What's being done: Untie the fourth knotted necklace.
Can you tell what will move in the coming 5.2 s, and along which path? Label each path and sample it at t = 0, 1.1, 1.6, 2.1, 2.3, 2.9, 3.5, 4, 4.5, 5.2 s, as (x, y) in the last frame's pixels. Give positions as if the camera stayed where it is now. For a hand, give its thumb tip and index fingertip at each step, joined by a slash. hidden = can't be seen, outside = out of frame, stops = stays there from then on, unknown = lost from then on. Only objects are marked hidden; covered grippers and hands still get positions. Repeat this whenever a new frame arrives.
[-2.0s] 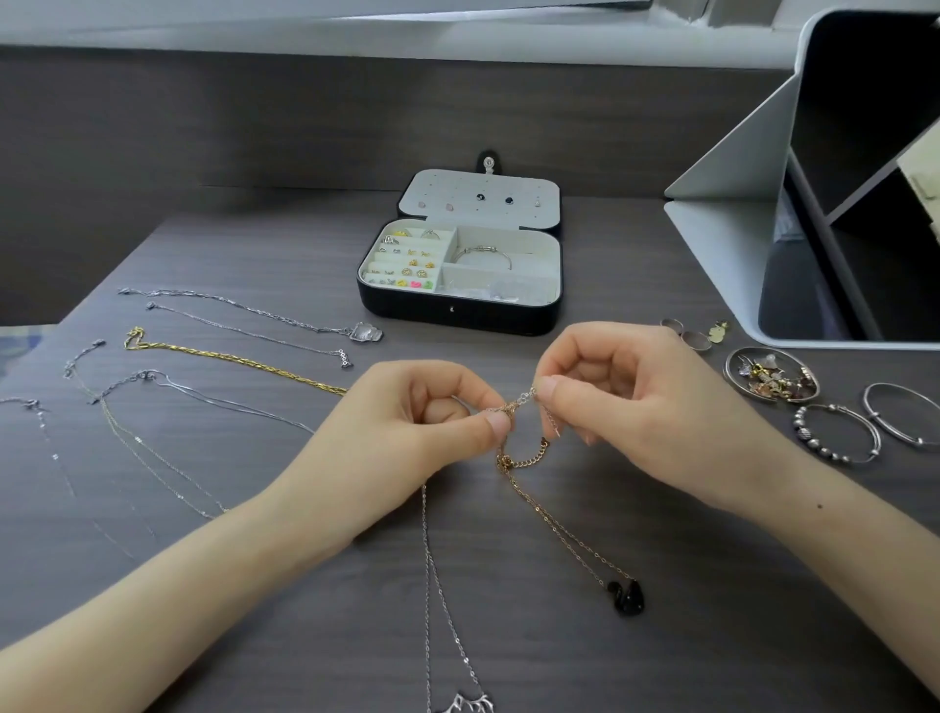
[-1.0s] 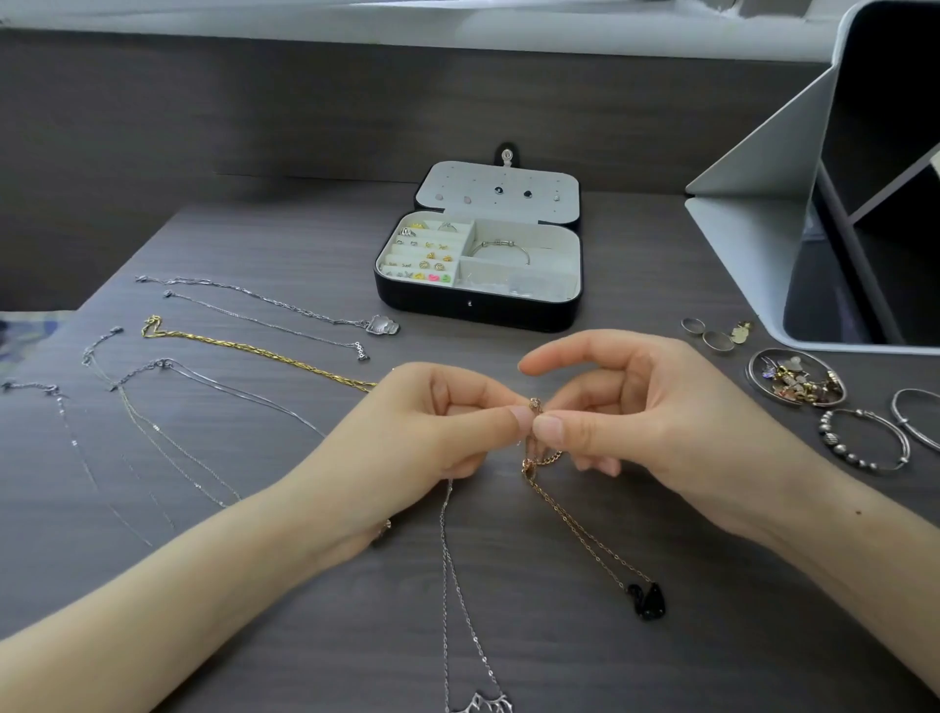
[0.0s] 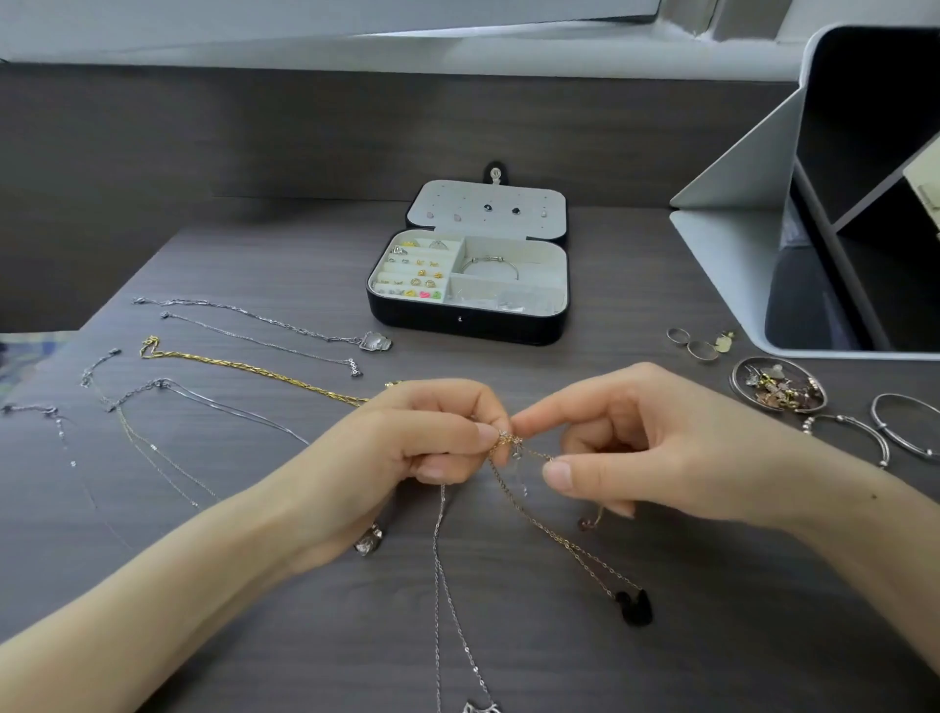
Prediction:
rose-gold necklace with black swan pendant: (546, 529) (569, 567) hidden hidden (932, 601) outside (712, 565) (661, 488) (657, 444) (620, 428)
silver necklace with antler pendant: (444, 566) (471, 582) (494, 677) (654, 543) (577, 508) (547, 481) (481, 439) (486, 475) (473, 488) (482, 474)
left hand: (498, 438)/(506, 467) (530, 436)/(529, 417) (702, 626)/(600, 362) (430, 305)/(649, 464) (494, 342)/(612, 497) (590, 509)/(529, 508) (483, 446)/(453, 476) (570, 417)/(574, 372) (568, 395)/(570, 407) (561, 361)/(582, 381)
right hand: (540, 475)/(485, 450) (559, 424)/(570, 436) (613, 393)/(636, 412) (697, 385)/(721, 408) (672, 415)/(688, 436) (699, 505)/(718, 522) (601, 383)/(600, 403) (560, 357)/(565, 378) (555, 375)/(535, 373) (574, 445)/(568, 413)

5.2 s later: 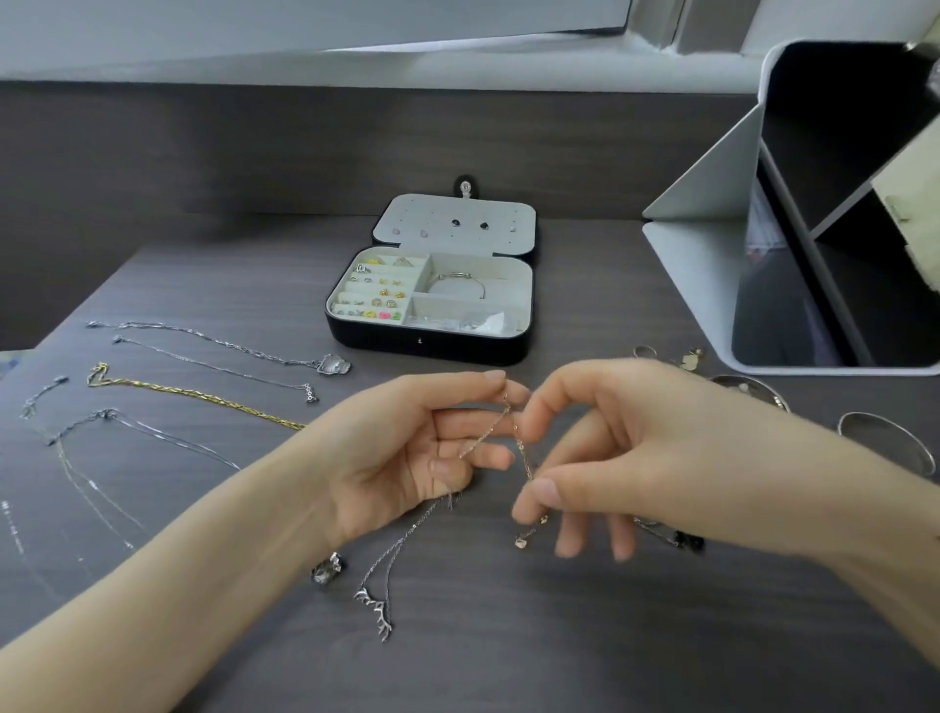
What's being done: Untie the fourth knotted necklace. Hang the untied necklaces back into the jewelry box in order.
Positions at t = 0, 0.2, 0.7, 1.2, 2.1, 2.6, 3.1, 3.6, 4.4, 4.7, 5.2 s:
rose-gold necklace with black swan pendant: (535, 485) (569, 488) (516, 497) (549, 401) (544, 488) (595, 495) stops
silver necklace with antler pendant: (429, 510) (431, 509) (434, 510) (419, 523) (413, 528) (420, 453) (558, 620) (508, 619) stops
black jewelry box with white lining: (435, 287) (435, 287) (435, 287) (435, 287) (435, 287) (435, 287) (435, 287) (435, 287) (446, 306) (511, 320) (513, 324)
left hand: (512, 389)/(535, 409) (515, 394)/(530, 412) (520, 399)/(539, 417) (514, 408)/(529, 453) (493, 358)/(516, 352) (483, 192)/(518, 231) (382, 507)/(387, 523) (416, 474)/(392, 472) (374, 221)/(381, 229) (417, 243)/(406, 242) (406, 249)/(408, 245)
right hand: (523, 480)/(517, 446) (545, 435)/(560, 449) (504, 453)/(521, 481) (569, 405)/(566, 417) (607, 502)/(556, 481) (402, 553)/(386, 537) outside (640, 576)/(648, 586) (475, 186)/(483, 210) (471, 194)/(486, 208) (492, 169)/(503, 190)

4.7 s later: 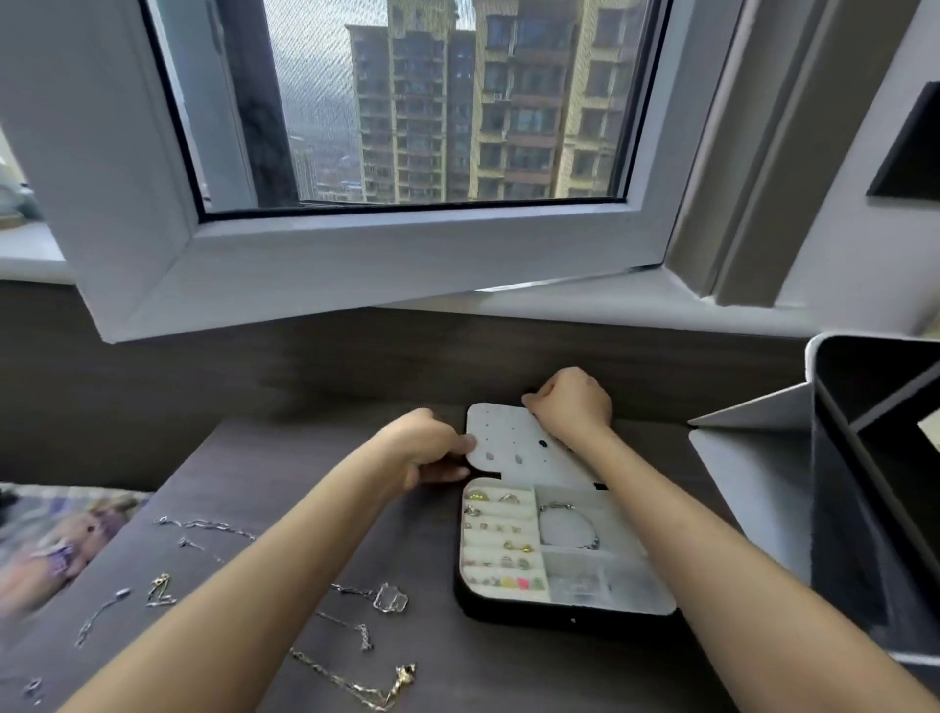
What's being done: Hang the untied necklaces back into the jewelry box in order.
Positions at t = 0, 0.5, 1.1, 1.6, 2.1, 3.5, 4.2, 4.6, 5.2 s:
rose-gold necklace with black swan pendant: outside outside outside outside outside outside (607, 362) (553, 341) (545, 349)
left hand: (473, 444)/(462, 441) (462, 450)/(463, 445) (458, 438)/(468, 442) (464, 444)/(484, 448) outside (682, 492)/(642, 550) (623, 112)/(629, 190) (533, 265)/(552, 287) (500, 441)/(496, 446)
right hand: (523, 393)/(536, 405) (546, 379)/(553, 392) (564, 451)/(586, 472) (591, 533)/(609, 551) outside (642, 597)/(653, 578) (603, 170)/(603, 247) (556, 186)/(556, 221) (540, 248)/(531, 263)

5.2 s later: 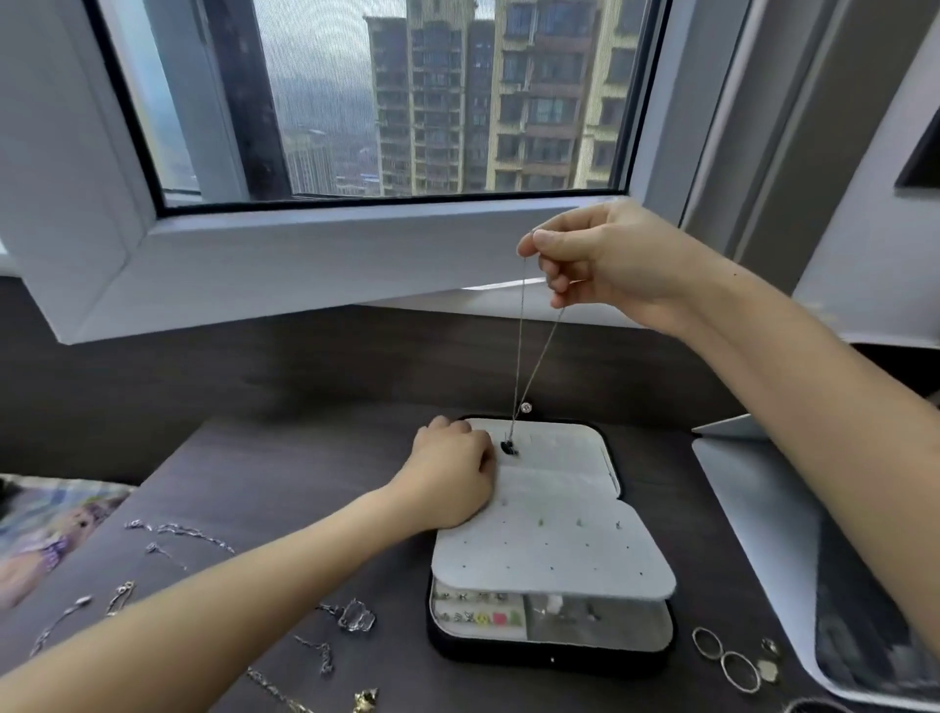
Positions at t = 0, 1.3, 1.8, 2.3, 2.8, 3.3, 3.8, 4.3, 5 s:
rose-gold necklace with black swan pendant: (529, 353) (501, 421) (505, 423) (500, 438) (494, 454) (489, 470) (507, 421) (496, 438) (492, 426)
left hand: (487, 447)/(484, 451) (476, 452)/(481, 459) (477, 450)/(479, 460) (474, 452)/(477, 462) (444, 459)/(472, 468) (444, 467)/(475, 473) (452, 461)/(473, 465) (482, 416)/(475, 444) (483, 319)/(479, 311)
right hand: (524, 244)/(513, 261) (542, 439)/(533, 417) (505, 378)/(531, 342) (522, 366)/(558, 337) (492, 447)/(484, 450) (480, 458)/(498, 478) (516, 361)/(506, 367) (501, 374)/(490, 366) (481, 391)/(470, 365)

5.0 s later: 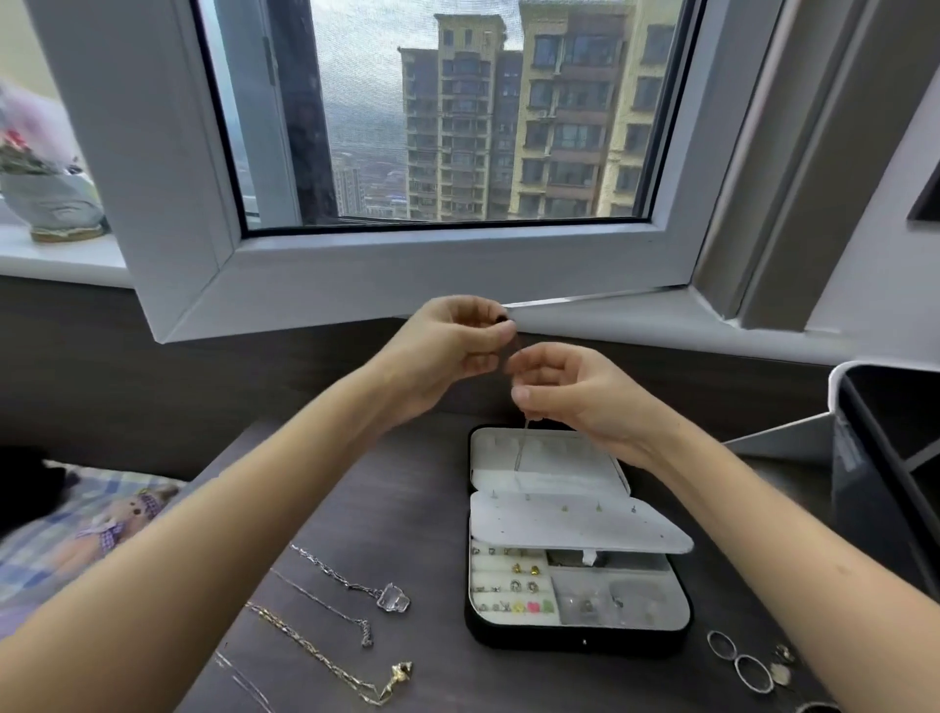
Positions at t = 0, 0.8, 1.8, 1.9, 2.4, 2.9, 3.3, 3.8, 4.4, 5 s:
rose-gold necklace with black swan pendant: (523, 426) (499, 334) (524, 371) (518, 355) (533, 363) (509, 387) (524, 372) (545, 366) (547, 362) (532, 384)
left hand: (515, 332)/(513, 325) (442, 238)/(438, 230) (492, 409)/(501, 415) (491, 395)/(496, 406) (471, 363)/(481, 386) (477, 314)/(481, 344) (436, 283)/(443, 318) (495, 404)/(510, 430) (488, 456)/(501, 462) (485, 467)/(499, 464)
right hand: (511, 398)/(501, 373) (551, 426)/(538, 427) (589, 315)/(587, 316) (607, 310)/(602, 311) (591, 333)/(610, 347) (558, 399)/(551, 427) (601, 385)/(607, 416) (555, 250)/(543, 273) (551, 233)/(542, 259) (525, 233)/(515, 261)

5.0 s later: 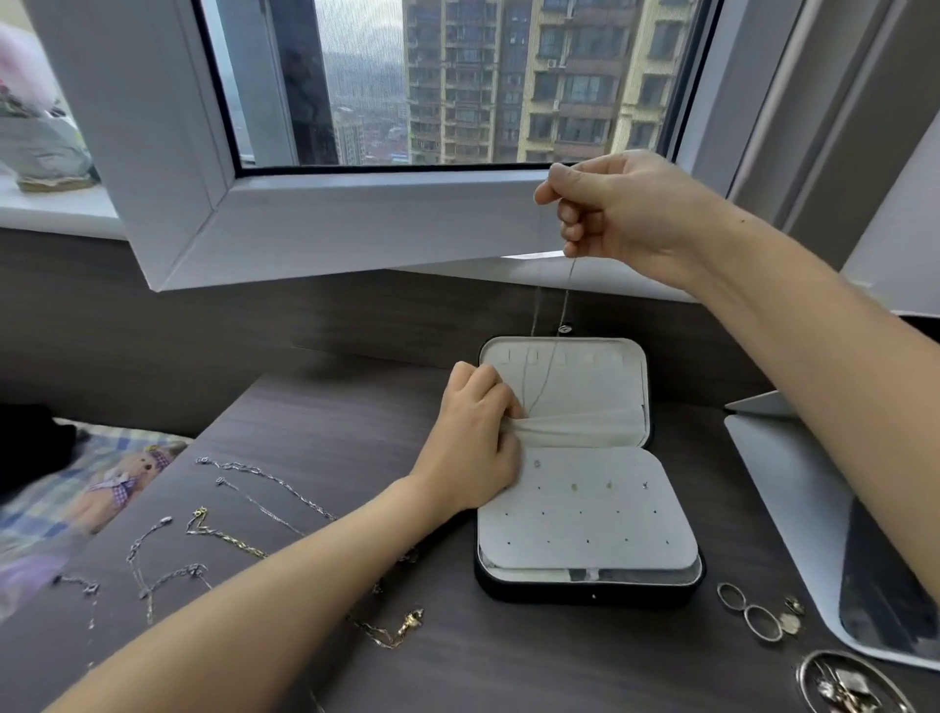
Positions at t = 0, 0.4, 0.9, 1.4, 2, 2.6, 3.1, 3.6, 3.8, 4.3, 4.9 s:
rose-gold necklace with black swan pendant: (548, 335) (544, 365) (537, 393) (532, 392) (536, 388) (535, 394) (529, 416) stops
silver necklace with lock pendant: (301, 497) (301, 497) (301, 497) (301, 497) (301, 497) (301, 497) (301, 497) (301, 497) (301, 497) (227, 468) (302, 519)
left hand: (495, 423)/(509, 420) (496, 426)/(508, 419) (496, 426)/(508, 422) (498, 428)/(509, 422) (494, 426)/(510, 419) (492, 425)/(510, 421) (482, 417)/(507, 407) (234, 449)/(255, 450) (213, 461)/(217, 461) (235, 455)/(241, 451) (283, 407)/(277, 424)
right hand: (542, 171)/(531, 203) (528, 303)/(527, 322) (529, 367)/(537, 354) (549, 370)/(540, 357) (519, 341)/(542, 304) (519, 367)/(545, 325) (573, 446)/(582, 452) (363, 534)/(382, 531) (312, 493)/(329, 496) (240, 456)/(252, 448) (301, 394)/(287, 414)

